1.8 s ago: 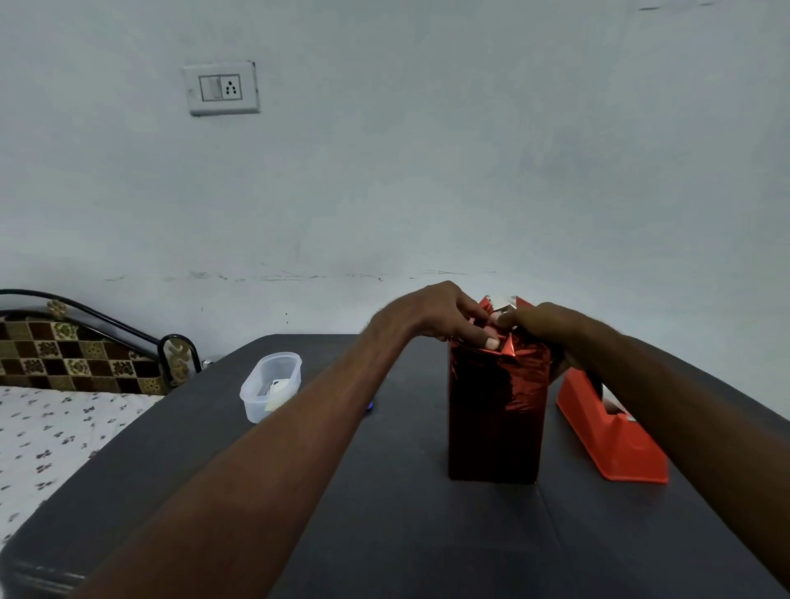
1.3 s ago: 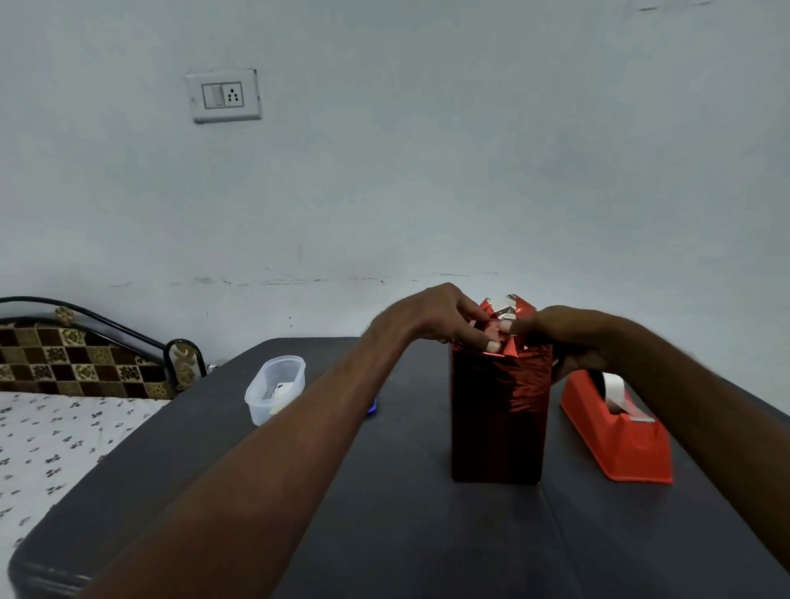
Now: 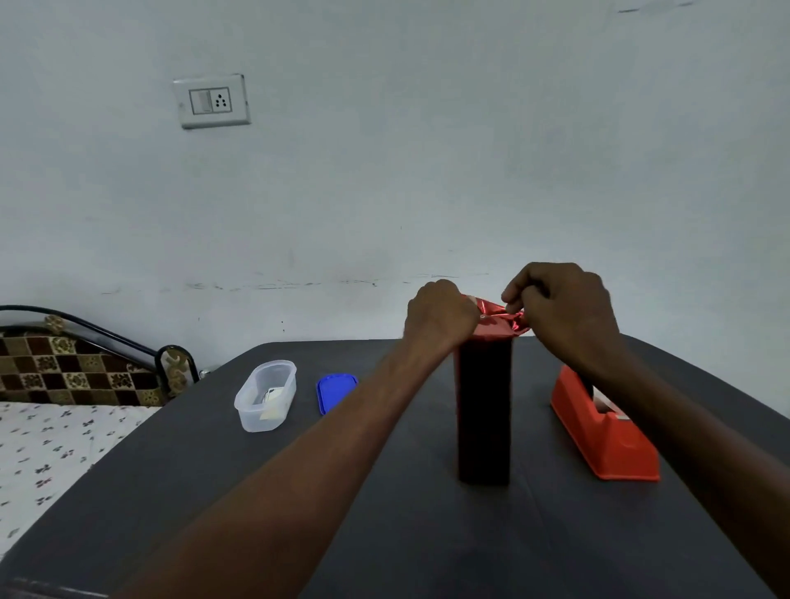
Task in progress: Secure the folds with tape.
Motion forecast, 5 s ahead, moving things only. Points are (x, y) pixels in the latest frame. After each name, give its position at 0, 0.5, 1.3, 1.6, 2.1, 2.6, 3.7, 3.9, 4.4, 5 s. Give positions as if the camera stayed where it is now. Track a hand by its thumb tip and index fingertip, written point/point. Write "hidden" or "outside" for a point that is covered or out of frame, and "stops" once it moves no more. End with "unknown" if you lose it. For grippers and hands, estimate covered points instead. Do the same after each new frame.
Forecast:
left hand: (463, 301)/(453, 319) (450, 328)/(463, 302) (511, 294)/(469, 292) (446, 288)/(457, 288) (453, 296)/(453, 292) (462, 297)/(461, 293) (489, 319)/(469, 301) (469, 312)/(474, 294) (460, 306)/(472, 288) (460, 323)/(454, 310)
right hand: (535, 295)/(505, 302) (511, 347)/(498, 326) (524, 347)/(507, 336) (526, 346)/(506, 337) (536, 332)/(505, 334) (537, 332)/(515, 343) (535, 329)/(506, 333) (535, 333)/(510, 341) (532, 325)/(510, 342) (521, 332)/(506, 348)

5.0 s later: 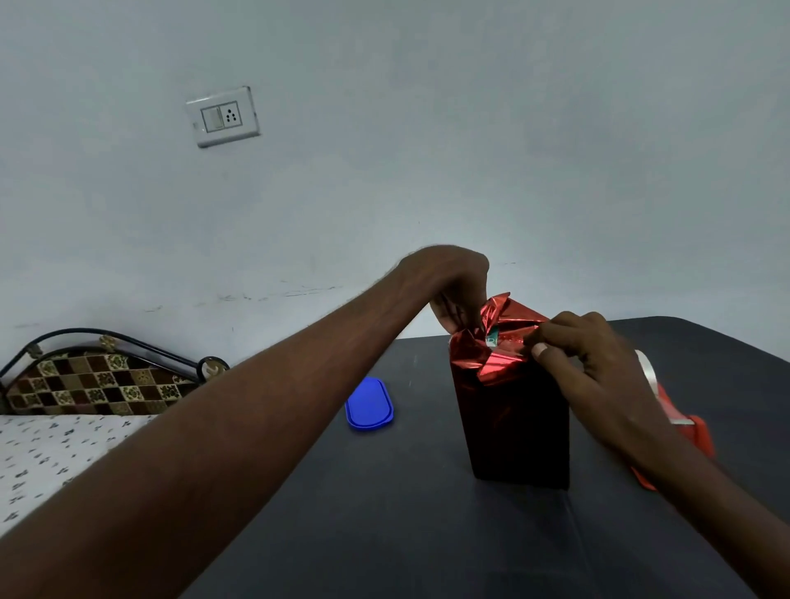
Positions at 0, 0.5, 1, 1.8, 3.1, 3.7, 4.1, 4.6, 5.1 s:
left hand: (478, 329)/(473, 312) (470, 325)/(467, 318) (442, 291)/(452, 288) (475, 320)/(478, 304) (481, 304)/(485, 294) (486, 262)/(466, 258) (458, 284)/(459, 278) (446, 276)/(457, 273) (488, 321)/(492, 303)
right hand: (542, 342)/(528, 358) (543, 343)/(525, 355) (529, 322)/(504, 327) (524, 313)/(524, 331) (543, 355)/(522, 325) (545, 350)/(520, 321) (539, 360)/(513, 328) (564, 345)/(518, 321) (569, 330)/(530, 318)

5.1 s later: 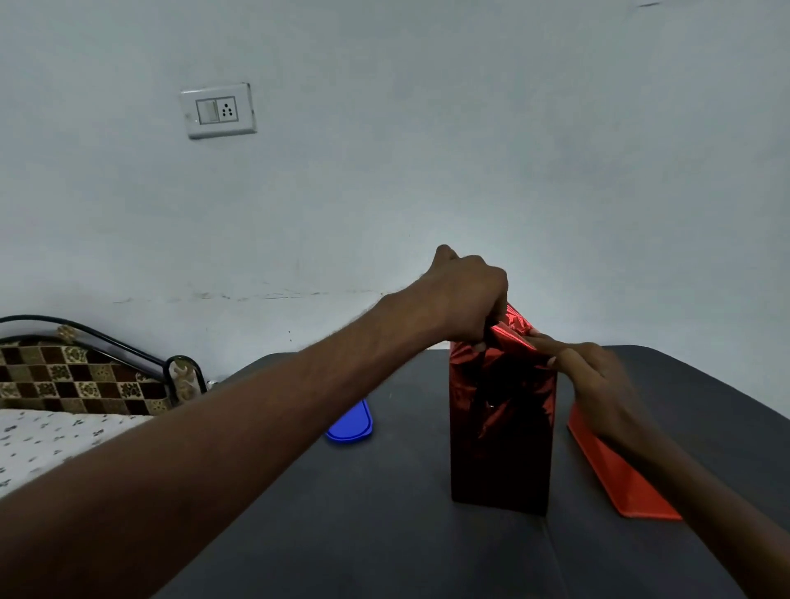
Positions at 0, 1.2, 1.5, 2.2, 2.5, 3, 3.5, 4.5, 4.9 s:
left hand: (480, 339)/(484, 321) (470, 341)/(468, 337) (472, 343)/(474, 318) (461, 293)/(471, 294) (423, 290)/(433, 294) (478, 347)/(476, 337) (487, 349)/(492, 334) (508, 370)/(509, 346) (475, 312)/(479, 306)
right hand: (559, 353)/(522, 338) (533, 345)/(506, 341) (533, 355)/(503, 344) (535, 354)/(505, 341) (535, 356)/(503, 343) (530, 361)/(502, 344) (532, 366)/(504, 340) (532, 366)/(494, 341) (539, 363)/(499, 342)

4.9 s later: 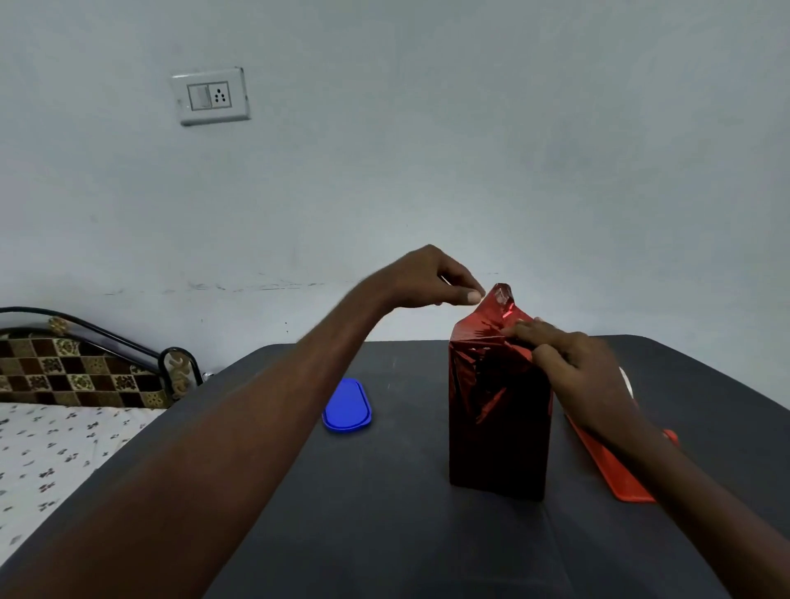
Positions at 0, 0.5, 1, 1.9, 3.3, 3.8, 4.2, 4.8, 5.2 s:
strip of clear tape: hidden hidden hidden (641, 415) (648, 436) (548, 317) (491, 326) hidden hidden
left hand: (477, 299)/(480, 293) (501, 347)/(509, 324) (498, 349)/(500, 325) (497, 346)/(502, 326) (502, 351)/(508, 328) (511, 354)/(513, 328) (498, 353)/(499, 336) (497, 352)/(501, 325) (499, 353)/(502, 328)
right hand: (542, 348)/(501, 328) (540, 346)/(500, 325) (595, 362)/(596, 387) (645, 419)/(665, 424) (653, 443)/(646, 450) (545, 306)/(554, 325) (486, 324)/(507, 329) (499, 325)/(509, 338) (493, 330)/(500, 344)

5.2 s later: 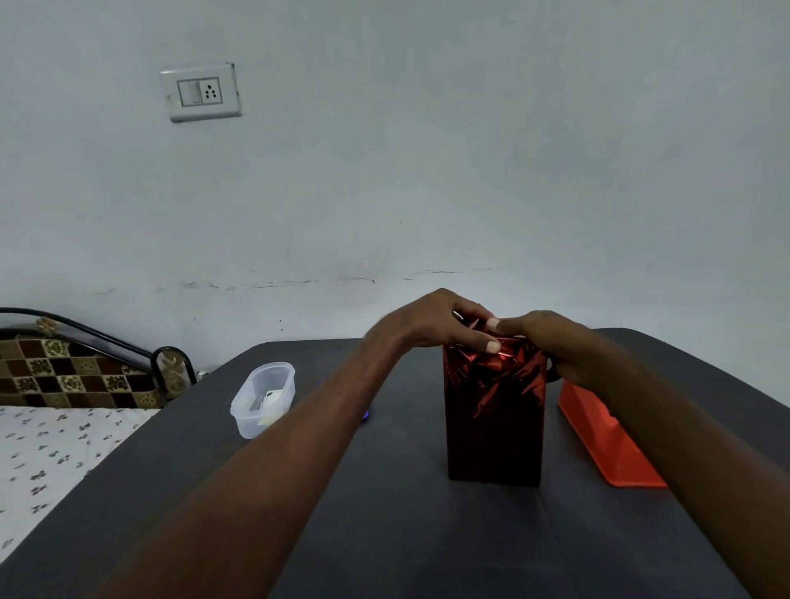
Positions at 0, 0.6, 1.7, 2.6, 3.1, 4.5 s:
left hand: (495, 346)/(497, 322) (493, 346)/(495, 319) (490, 310)/(488, 308) (521, 286)/(498, 280) (501, 299)/(497, 292) (466, 302)/(470, 297)
right hand: (489, 324)/(495, 338) (498, 320)/(506, 331) (528, 351)/(509, 330) (521, 324)/(510, 333) (525, 322)/(519, 341) (494, 266)/(489, 286)

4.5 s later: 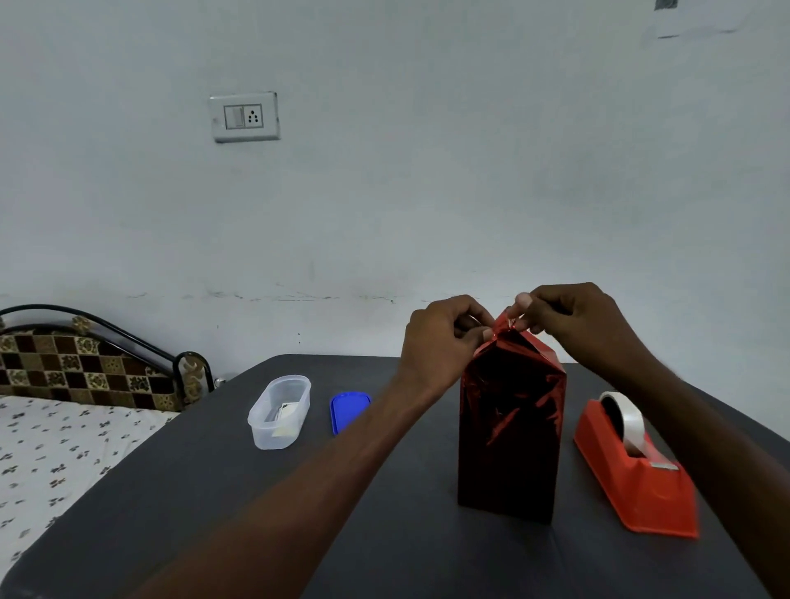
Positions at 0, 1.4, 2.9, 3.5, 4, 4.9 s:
left hand: (486, 330)/(490, 325) (496, 317)/(498, 308) (500, 310)/(497, 314) (498, 326)/(495, 326) (502, 332)/(500, 332) (504, 347)/(495, 330)
right hand: (515, 297)/(509, 315) (513, 313)/(514, 321) (535, 343)/(538, 348) (536, 347)/(542, 355) (541, 349)/(545, 355) (553, 359)/(533, 359)

